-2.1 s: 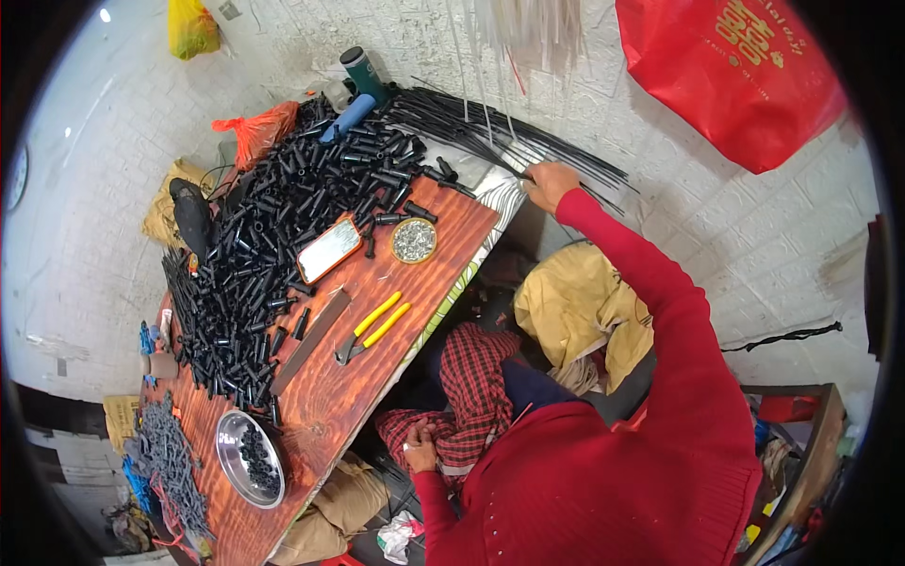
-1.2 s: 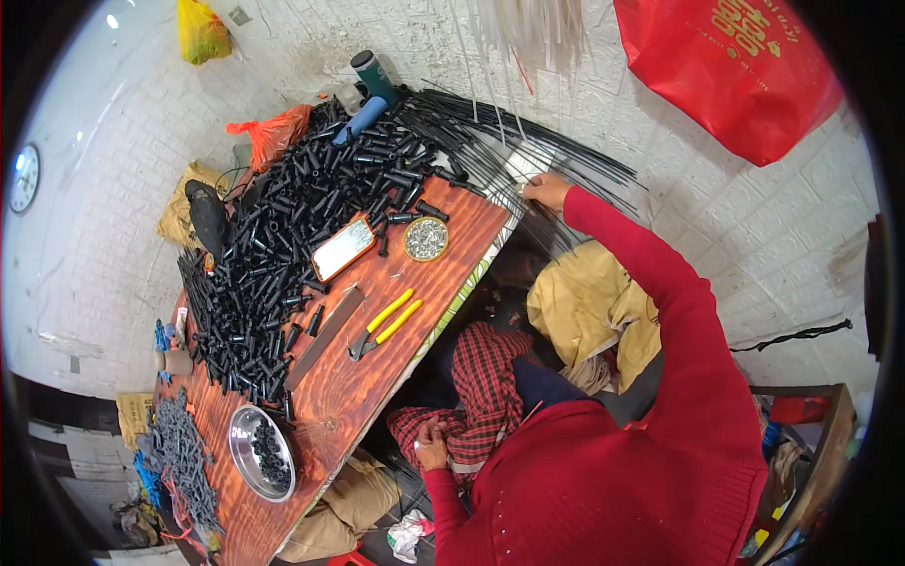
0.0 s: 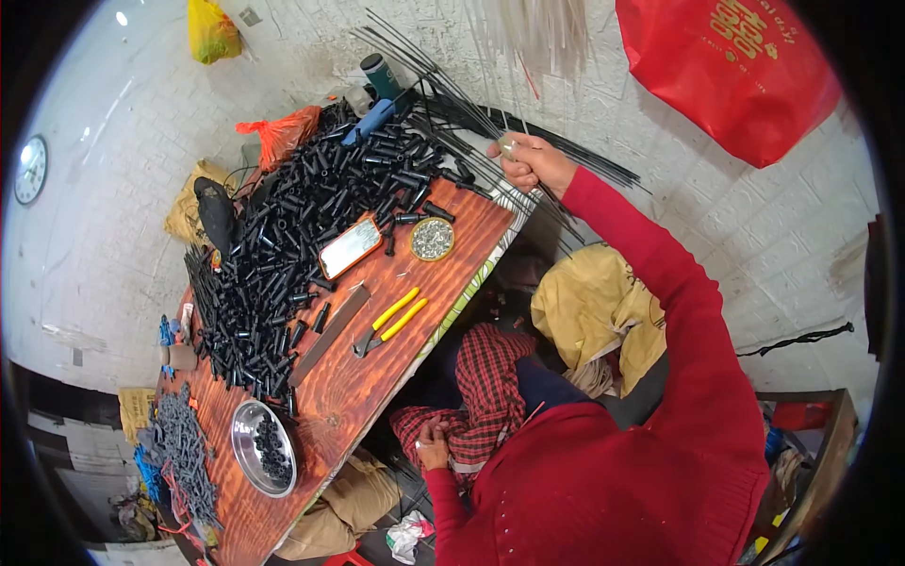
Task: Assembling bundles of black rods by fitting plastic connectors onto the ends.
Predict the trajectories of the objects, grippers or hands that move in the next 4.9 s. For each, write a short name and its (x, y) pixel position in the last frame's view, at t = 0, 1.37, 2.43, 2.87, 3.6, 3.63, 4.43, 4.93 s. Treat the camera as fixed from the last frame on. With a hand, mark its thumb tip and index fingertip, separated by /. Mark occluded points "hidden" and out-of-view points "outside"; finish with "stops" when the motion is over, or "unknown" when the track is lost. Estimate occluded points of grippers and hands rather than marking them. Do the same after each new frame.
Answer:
bundle of long black rods: (474, 125) (307, 411) (333, 457) (346, 441) (345, 439) (344, 439) (361, 450) (367, 455)
small bunch of black rods: hidden hidden hidden (494, 174) (501, 169) (502, 168) (337, 279) (381, 420)
left hand: (438, 424)/(438, 418) (346, 417)/(337, 387) (353, 456)/(333, 433) (372, 439)/(354, 417) (378, 439)/(358, 416) (377, 439)/(358, 417) (395, 450)/(379, 426) (392, 453)/(381, 431)
right hand: (503, 147)/(490, 157) (444, 430)/(445, 425) (481, 222)/(479, 216) (515, 201)/(524, 191) (515, 168)/(520, 172) (512, 167)/(517, 172) (501, 321)/(504, 316) (499, 425)/(498, 412)

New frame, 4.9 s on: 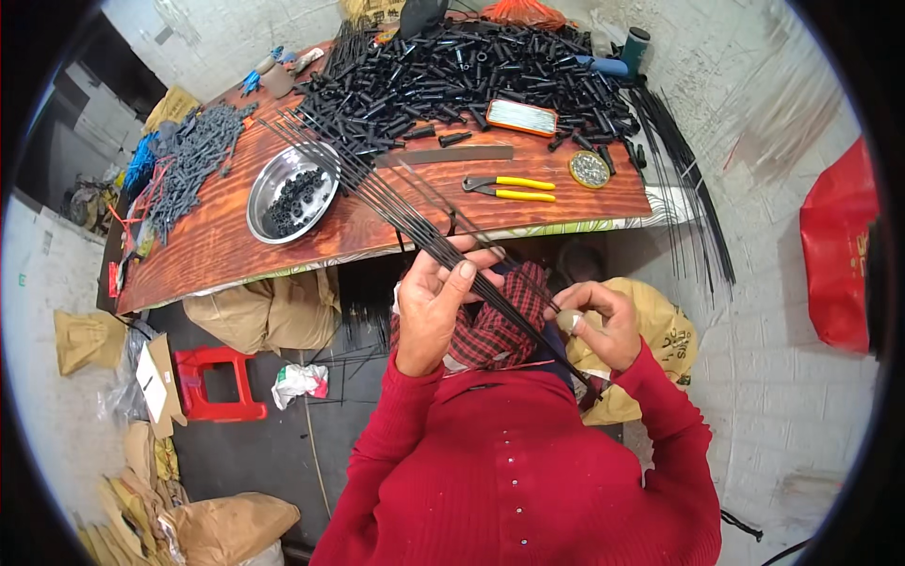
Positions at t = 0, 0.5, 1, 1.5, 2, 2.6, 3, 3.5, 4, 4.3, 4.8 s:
bundle of long black rods: (438, 248) (449, 243) (449, 245) (458, 245) (458, 251) (470, 275) (488, 283) (472, 259) (467, 250) (473, 249) (472, 271)
left hand: (471, 263)/(468, 240) (484, 269)/(481, 238) (481, 269)/(479, 244) (476, 262)/(481, 238) (477, 270)/(480, 245) (490, 305)/(488, 263) (506, 304)/(508, 272) (470, 245)/(480, 239) (461, 241)/(476, 244) (445, 255)/(446, 251) (470, 271)/(484, 252)
right hand: (568, 320)/(567, 312) (550, 337)/(550, 323) (506, 298)/(504, 303) (508, 285)/(507, 297) (510, 286)/(503, 295) (520, 316)/(502, 320) (521, 315)/(504, 328) (487, 276)/(474, 287) (471, 258)/(458, 272) (477, 256)/(469, 270) (483, 285)/(475, 306)

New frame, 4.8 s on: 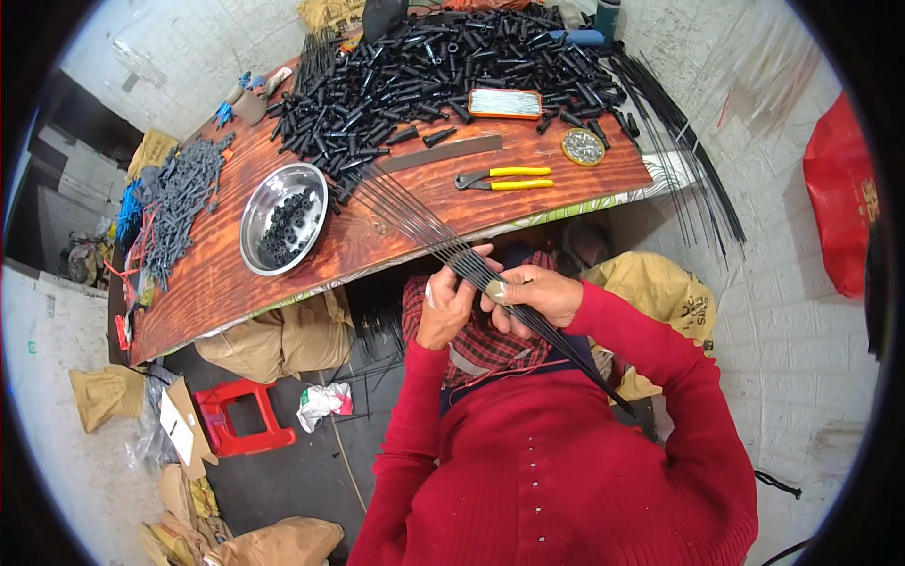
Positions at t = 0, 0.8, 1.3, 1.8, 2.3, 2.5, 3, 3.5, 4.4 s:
bundle of long black rods: (478, 272) (478, 267) (455, 152) (426, 216) (427, 228) (423, 210) (415, 224) (422, 235) (435, 221)
left hand: (476, 272)/(487, 249) (480, 300)/(488, 294) (445, 197)/(451, 160) (414, 176)/(427, 164) (404, 180)/(427, 157) (405, 164)/(419, 148) (408, 167)/(425, 149) (396, 192)/(429, 158) (449, 249)/(464, 202)
right hand: (492, 285)/(487, 307) (494, 279)/(486, 303) (472, 160)/(454, 198) (442, 234)/(433, 246) (443, 248)/(432, 261) (436, 230)/(422, 243) (460, 276)/(458, 280) (458, 281)/(457, 278) (477, 273)/(477, 264)

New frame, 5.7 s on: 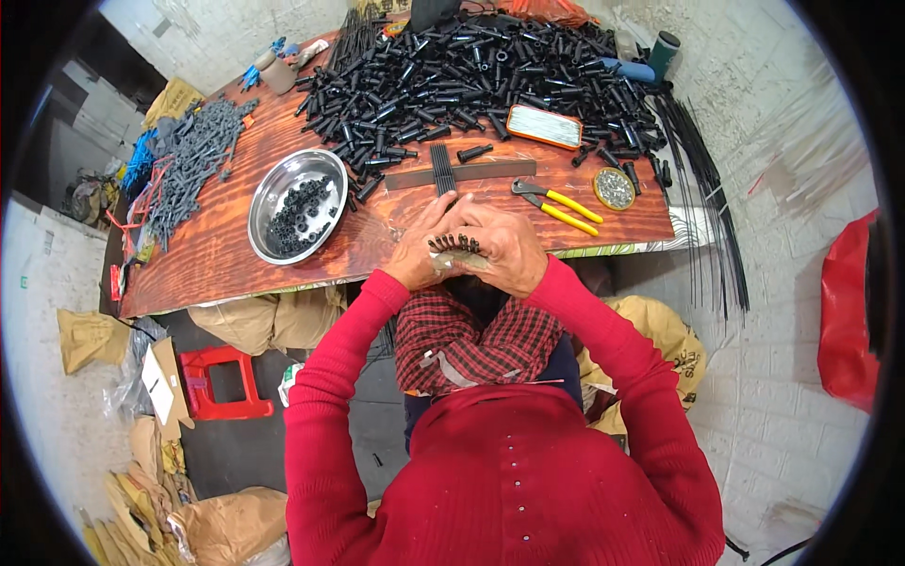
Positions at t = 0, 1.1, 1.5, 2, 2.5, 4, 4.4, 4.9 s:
bundle of long black rods: (455, 233) (456, 223) (457, 217) (474, 221) (475, 213) (464, 213) (458, 221) (460, 221)
thin metal wire: hidden hidden hidden hidden hidden (488, 166) (494, 215) (495, 220)
left hand: (465, 268)/(470, 211) (452, 245)/(460, 221) (445, 236)/(448, 223) (448, 237)/(451, 222) (448, 238)/(453, 221) (461, 228)/(466, 208) (466, 234)/(467, 217) (468, 238)/(469, 224)
right hand: (452, 261)/(442, 238) (440, 259)/(441, 236) (443, 267)/(437, 227) (544, 136)/(539, 129) (535, 127)/(535, 124) (511, 168)/(496, 154) (517, 219)/(490, 207) (515, 226)/(488, 212)

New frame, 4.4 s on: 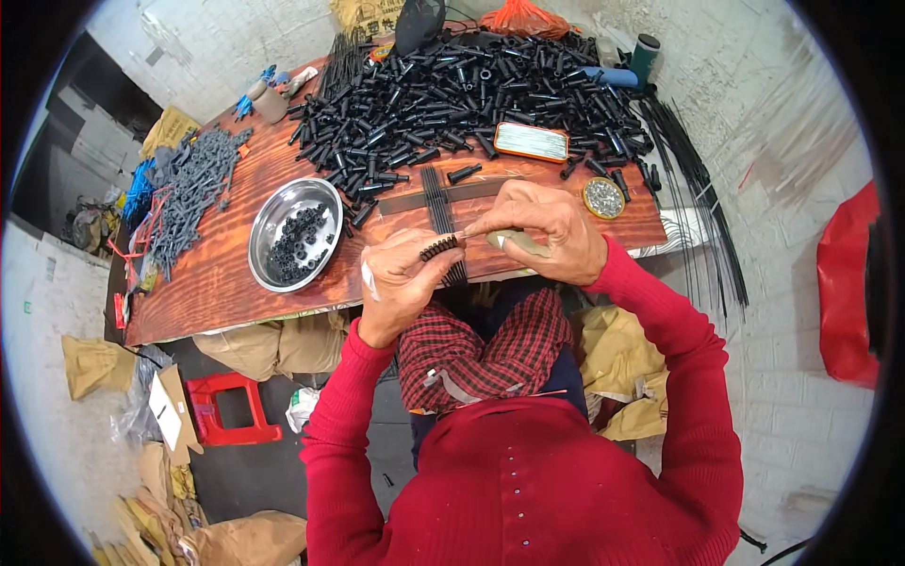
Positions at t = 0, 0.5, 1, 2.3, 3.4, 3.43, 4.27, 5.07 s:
bundle of long black rods: (447, 243) (449, 243) (449, 241) (453, 237) (454, 248) (456, 244) (459, 246) (437, 222)
left hand: (455, 255)/(456, 238) (457, 259)/(458, 246) (464, 258)/(466, 247) (473, 259)/(473, 238) (470, 254)/(471, 237) (470, 256)/(471, 240) (474, 259)/(474, 236) (467, 281)/(468, 252)
right hand: (504, 238)/(476, 228) (502, 245)/(474, 233) (503, 241)/(481, 229) (495, 241)/(475, 226) (491, 239)/(474, 226) (489, 241)/(473, 227) (469, 261)/(452, 234) (442, 284)/(430, 273)

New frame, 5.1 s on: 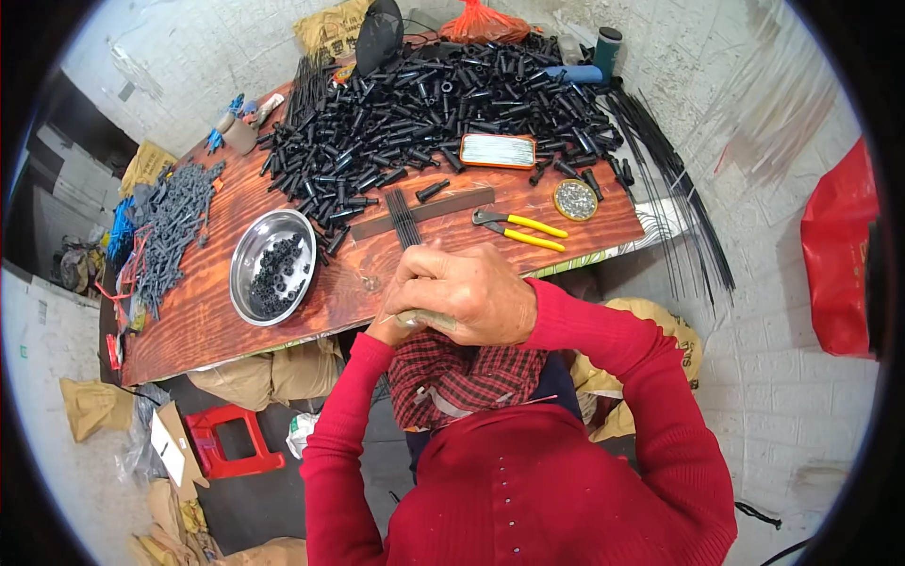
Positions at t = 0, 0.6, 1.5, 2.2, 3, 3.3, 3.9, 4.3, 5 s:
bundle of long black rods: (410, 243) (410, 233) (416, 275) (425, 272) (429, 266) (424, 273) (435, 249) (452, 258) (445, 258)
thin metal wire: hidden hidden (402, 267) (417, 302) (423, 322) (414, 333) (494, 249) (514, 247) (499, 262)
black plastic connector: (431, 190) (431, 190) (431, 190) (423, 182) (418, 173) hidden hidden hidden hidden
left hand: (446, 299)/(444, 271) (422, 270)/(425, 245) (450, 306)/(440, 252) (448, 309)/(430, 248) (453, 306)/(433, 246) (450, 308)/(430, 250) (462, 311)/(432, 243) (474, 306)/(442, 240) (466, 308)/(437, 242)
right hand: (415, 310)/(402, 301) (392, 308)/(376, 297) (426, 276)/(403, 236) (434, 204)/(428, 199) (425, 179)/(410, 165) (417, 187)/(399, 181) (421, 173)/(410, 169) (428, 173)/(423, 171) (421, 176)/(414, 176)

